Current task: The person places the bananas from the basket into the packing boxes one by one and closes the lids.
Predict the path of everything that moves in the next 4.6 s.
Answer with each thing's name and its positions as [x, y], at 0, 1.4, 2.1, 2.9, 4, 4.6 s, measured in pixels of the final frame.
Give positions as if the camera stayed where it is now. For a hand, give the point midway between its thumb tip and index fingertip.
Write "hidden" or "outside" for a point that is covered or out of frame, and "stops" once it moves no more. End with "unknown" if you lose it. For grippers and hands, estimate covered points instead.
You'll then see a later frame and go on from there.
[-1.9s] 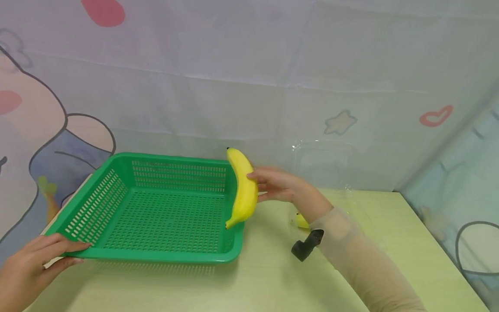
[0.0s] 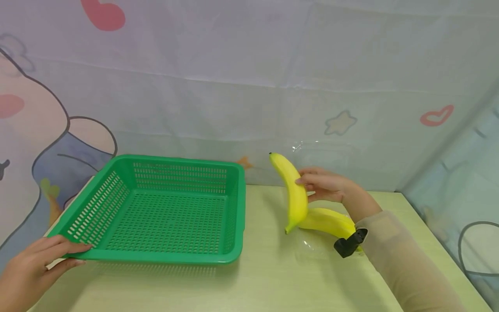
yellow banana: [296, 192] [334, 213] [335, 210] stops
left hand: [95, 253] [94, 252] [94, 252] [94, 253] [106, 249] [135, 228]
right hand: [289, 181] [316, 203] [321, 201] [325, 198] [331, 193] [341, 187]

